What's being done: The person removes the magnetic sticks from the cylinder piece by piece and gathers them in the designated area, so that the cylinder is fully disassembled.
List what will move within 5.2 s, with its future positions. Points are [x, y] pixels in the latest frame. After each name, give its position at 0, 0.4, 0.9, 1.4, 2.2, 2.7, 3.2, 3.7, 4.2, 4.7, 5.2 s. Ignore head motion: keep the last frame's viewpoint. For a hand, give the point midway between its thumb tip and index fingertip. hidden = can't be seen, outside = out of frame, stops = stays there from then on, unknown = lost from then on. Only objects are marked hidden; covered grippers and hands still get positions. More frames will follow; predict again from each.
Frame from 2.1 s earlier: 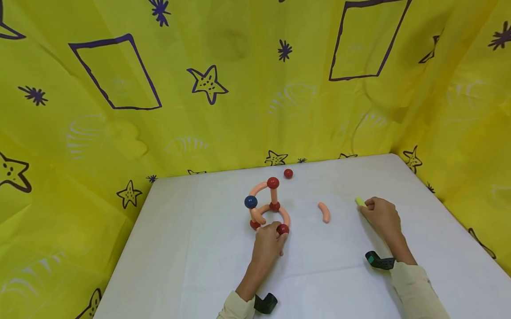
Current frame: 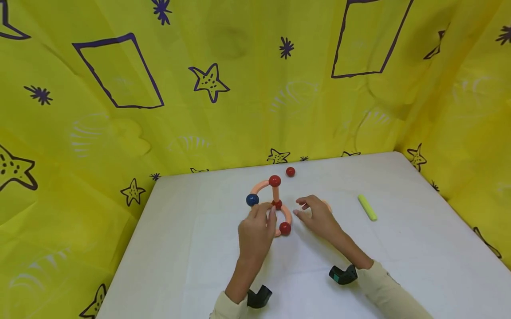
curved peach magnetic stick: [259, 214] [259, 214] [259, 215] [265, 215] [279, 212] [283, 209] [286, 207] [286, 210] [290, 218] stops
curved peach magnetic stick: [260, 185] [260, 185] [260, 185] [258, 186] [256, 191] [255, 194] stops
red magnetic ball: [275, 181] [275, 181] [275, 180] [270, 179] [261, 182] [257, 183] stops
blue magnetic ball: [252, 199] [253, 200] [253, 200] [255, 202] [267, 207] [273, 207] stops
left hand: [276, 209] [254, 196] [259, 200] [261, 204] [271, 210] [277, 211] stops
right hand: [300, 208] [285, 218] [284, 220] [286, 217] [289, 209] [286, 206] [288, 201] [287, 204] [286, 211] stops

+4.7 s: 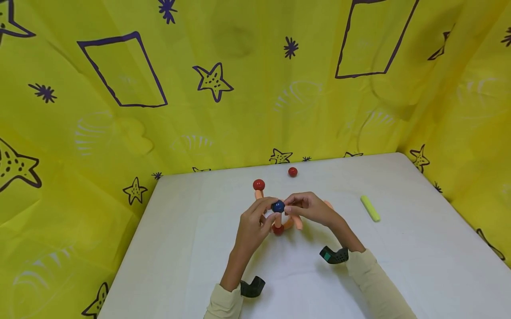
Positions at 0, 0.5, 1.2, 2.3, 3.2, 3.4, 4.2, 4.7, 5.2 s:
curved peach magnetic stick: [296, 221] [296, 220] [299, 218] [314, 208] [338, 213] [338, 213] [337, 211] stops
right hand: [288, 210] [288, 210] [289, 209] [311, 196] [338, 202] [338, 202] [342, 204] [320, 200] [289, 216]

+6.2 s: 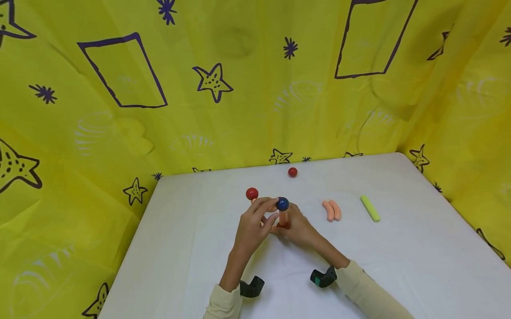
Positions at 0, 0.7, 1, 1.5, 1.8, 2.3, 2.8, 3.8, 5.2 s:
curved peach magnetic stick: hidden [270, 208] [271, 208] [270, 210] [270, 209] [271, 212] [268, 215] [265, 219] [256, 209]
left hand: [282, 208] [280, 209] [280, 210] [280, 210] [279, 210] [280, 213] [278, 218] [275, 220] [261, 214]
right hand: [277, 217] [289, 206] [288, 203] [285, 205] [285, 205] [286, 203] [285, 204] [285, 205] [267, 188]

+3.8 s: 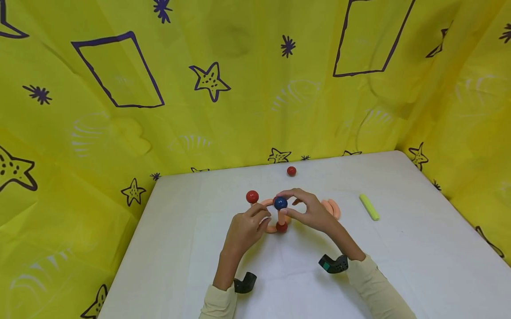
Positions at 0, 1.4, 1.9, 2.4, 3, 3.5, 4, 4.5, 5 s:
curved peach magnetic stick: [263, 219] [255, 209] [255, 210] [255, 210] [251, 210] [243, 206] [227, 211] [219, 220] [218, 219]
left hand: [274, 220] [259, 214] [259, 215] [258, 214] [256, 213] [248, 202] [233, 209] [222, 219] [221, 219]
right hand: [284, 205] [266, 188] [254, 196] stops

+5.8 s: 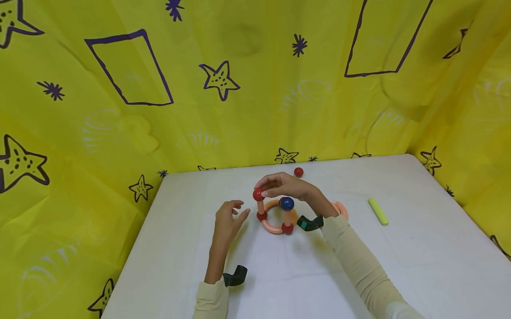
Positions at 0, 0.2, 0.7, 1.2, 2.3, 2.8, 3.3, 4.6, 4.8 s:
red magnetic ball: [259, 194] [259, 194] [259, 194] [259, 193] [261, 189] [272, 178] [300, 174] [308, 173] [309, 174]
left hand: [250, 208] [261, 205] [266, 206] stops
right hand: [263, 193] [263, 193] [262, 193] [262, 193] [263, 190] [275, 177] [305, 174] [314, 173] [313, 173]

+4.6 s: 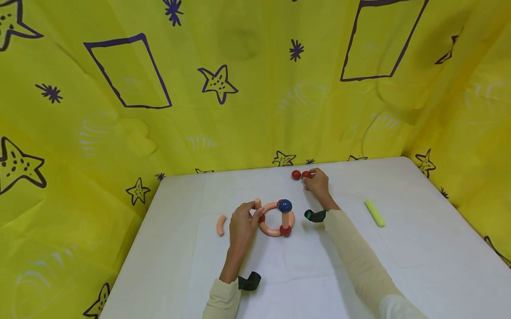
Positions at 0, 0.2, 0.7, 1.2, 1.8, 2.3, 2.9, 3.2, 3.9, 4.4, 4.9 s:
blue magnetic ball: [284, 206] [284, 206] [284, 206] [284, 206] [284, 206] [284, 206] [284, 205] [286, 206] [286, 206] [289, 199] [292, 196]
left hand: [264, 208] [264, 208] [264, 208] [264, 206] [262, 199] [275, 208] [291, 218] [293, 221] stops
right hand: [311, 175] [310, 175] [311, 175] [313, 175] [316, 174] [308, 166] [287, 205] [287, 210] [287, 211] [291, 203] [294, 199]

